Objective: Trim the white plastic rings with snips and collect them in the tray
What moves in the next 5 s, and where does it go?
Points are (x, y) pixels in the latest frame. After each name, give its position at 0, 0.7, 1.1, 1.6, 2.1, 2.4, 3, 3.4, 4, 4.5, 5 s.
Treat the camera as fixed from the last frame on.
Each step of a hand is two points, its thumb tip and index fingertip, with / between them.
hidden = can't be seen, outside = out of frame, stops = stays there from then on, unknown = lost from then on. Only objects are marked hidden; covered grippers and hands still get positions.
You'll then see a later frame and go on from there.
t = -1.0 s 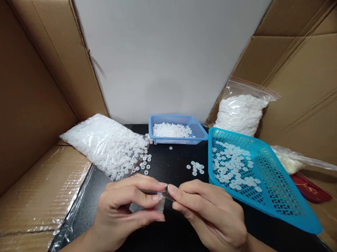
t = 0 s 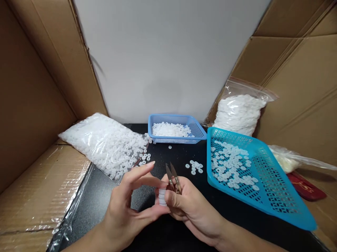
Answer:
metal thread snips: (174, 180) (174, 177) (175, 179) (174, 181) (174, 180) (177, 178) (178, 176) (181, 174) (179, 122) (171, 167) (174, 176)
stack of white plastic rings: (163, 197) (164, 195) (166, 199) (166, 199) (166, 199) (164, 197) (166, 198) (167, 189) (141, 175) (142, 183) (155, 182)
left hand: (168, 211)/(153, 165) (166, 204)/(156, 166) (164, 205)/(159, 167) (164, 205)/(157, 167) (164, 207)/(161, 172) (162, 204)/(164, 175) (163, 204)/(169, 181) (160, 198)/(171, 201) (143, 172)/(143, 168) (143, 177)/(147, 171) (161, 188)/(159, 175)
right hand: (163, 194)/(162, 194) (170, 185)/(160, 195) (165, 192)/(159, 201) (167, 190)/(153, 197) (169, 197)/(162, 201) (166, 187)/(153, 193) (168, 196)/(165, 188) (166, 189)/(161, 182) (164, 119)/(164, 120) (148, 176)/(147, 166) (153, 181)/(157, 184)

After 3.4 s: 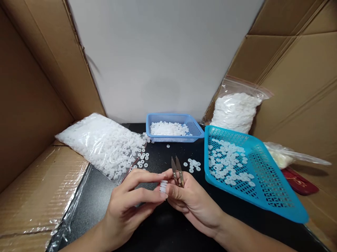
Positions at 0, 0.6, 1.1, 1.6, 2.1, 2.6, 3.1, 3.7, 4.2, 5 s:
metal thread snips: (178, 173) (176, 122) (167, 166) (171, 175) (172, 173) (173, 175) (163, 185) (163, 187) (165, 192) (169, 193)
stack of white plastic rings: (164, 188) (138, 175) (139, 183) (152, 182) (154, 188) (156, 190) (153, 185) (153, 187) (155, 191) (156, 194)
left hand: (157, 197)/(168, 200) (140, 172)/(140, 168) (140, 176)/(144, 171) (158, 187)/(157, 174) (161, 189)/(159, 186) (161, 192)/(162, 186) (158, 189)/(157, 180) (159, 190)/(159, 183) (162, 193)/(161, 189) (162, 197)/(162, 199)
right hand: (163, 188)/(158, 181) (161, 119)/(161, 119) (144, 175)/(145, 166) (150, 181)/(154, 183) (174, 174)/(163, 158) (178, 185)/(166, 153) (171, 186)/(157, 176) (170, 185)/(157, 178) (172, 188)/(155, 182) (176, 195)/(153, 183)

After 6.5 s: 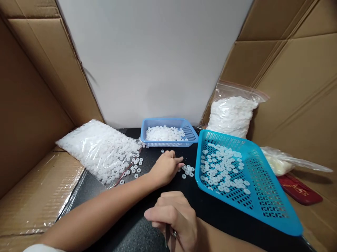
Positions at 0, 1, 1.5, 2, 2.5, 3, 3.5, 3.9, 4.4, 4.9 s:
metal thread snips: (171, 236) (145, 173) (143, 178) (151, 176) (153, 193) (156, 199) (154, 202) (153, 203) stops
stack of white plastic rings: hidden (134, 173) (134, 179) (140, 183) (138, 185) (139, 191) (138, 194) (137, 200) (138, 202) (138, 205)
left hand: (183, 165)/(182, 160) (124, 174)/(128, 177) (129, 178)/(129, 183) (141, 191)/(139, 184) (138, 183)/(139, 177) (136, 187)/(141, 188) (137, 184)/(144, 189) (139, 188)/(146, 194) (140, 189)/(142, 197) (139, 195)/(145, 200)
right hand: (160, 225)/(144, 222) (145, 173)/(140, 175) (138, 182)/(137, 181) (136, 185)/(151, 181) (131, 207)/(142, 181) (133, 202)/(141, 187) (141, 200)/(139, 189) (133, 211)/(137, 190) (140, 209)/(136, 192) (137, 217)/(135, 196)

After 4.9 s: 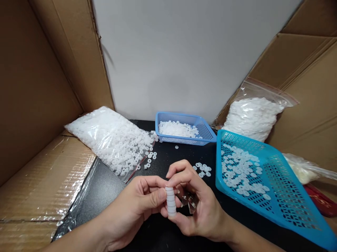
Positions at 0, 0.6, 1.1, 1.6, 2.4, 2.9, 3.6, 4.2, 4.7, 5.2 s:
metal thread snips: (189, 202) (189, 204) (187, 201) (187, 202) (186, 205) (188, 208) (188, 203) (180, 197) (176, 180) (173, 163)
stack of white plastic rings: (171, 200) (173, 204) (173, 201) (174, 202) (174, 208) (174, 210) (174, 208) (162, 182) (185, 123) hidden
left hand: (177, 190)/(179, 196) (185, 208)/(184, 203) (183, 202)/(180, 198) (183, 203)/(178, 196) (181, 194)/(179, 201) (181, 198)/(188, 203) (177, 196)/(184, 200) (161, 171)/(161, 172) (161, 170)/(155, 170) (161, 171)/(157, 171)
right hand: (165, 213)/(167, 190) (169, 218)/(170, 194) (167, 213)/(170, 190) (168, 215)/(171, 190) (169, 220)/(170, 196) (171, 221)/(171, 196) (171, 222)/(167, 198) (160, 188)/(158, 176) (178, 118)/(180, 115) (176, 168)/(166, 144)

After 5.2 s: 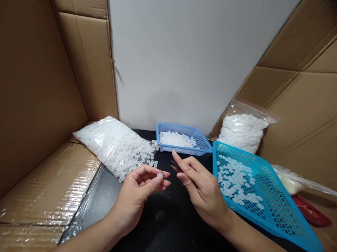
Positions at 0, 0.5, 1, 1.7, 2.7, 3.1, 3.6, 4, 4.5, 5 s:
metal thread snips: (177, 167) (176, 179) (175, 184) (176, 188) (175, 193) (176, 193) (185, 174) (190, 173) (183, 175) (177, 182)
small bunch of white plastic rings: (160, 176) (165, 179) (167, 184) (169, 187) (169, 191) (169, 191) (171, 190) (171, 193) (165, 183) (166, 181)
left hand: (167, 174)/(162, 175) (169, 181)/(168, 178) (173, 186)/(173, 184) (176, 189)/(175, 188) (174, 194)/(175, 193) (173, 196)/(174, 195) (175, 194)/(178, 190) (176, 198)/(173, 192) (172, 180)/(169, 175) (173, 180)/(173, 177)
right hand: (179, 172)/(171, 150) (183, 184)/(178, 169) (183, 187)/(175, 172) (185, 192)/(177, 175) (184, 193)/(171, 182) (187, 197)/(171, 183) (188, 177)/(179, 164) (186, 175)/(179, 165) (178, 178)/(172, 160) (187, 185)/(175, 171)

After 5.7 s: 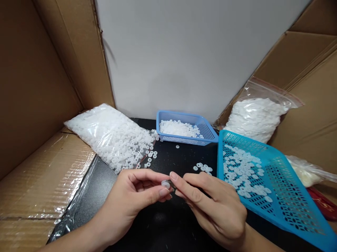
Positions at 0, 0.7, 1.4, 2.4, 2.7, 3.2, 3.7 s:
metal thread snips: (173, 185) (174, 189) (175, 190) (176, 194) stops
small bunch of white plastic rings: (165, 184) (167, 186) (167, 188) (166, 189) (165, 190) stops
left hand: (174, 187)/(173, 181) (174, 189)/(173, 185) (175, 190)/(174, 182) (174, 192)/(172, 190) (173, 194)/(171, 195) (171, 199)/(169, 198) (171, 195)/(171, 198)
right hand: (185, 185)/(168, 172) (185, 187)/(169, 177) (186, 190)/(170, 175) (186, 191)/(169, 179) (186, 193)/(168, 181) (187, 196)/(167, 183) (189, 196)/(166, 183)

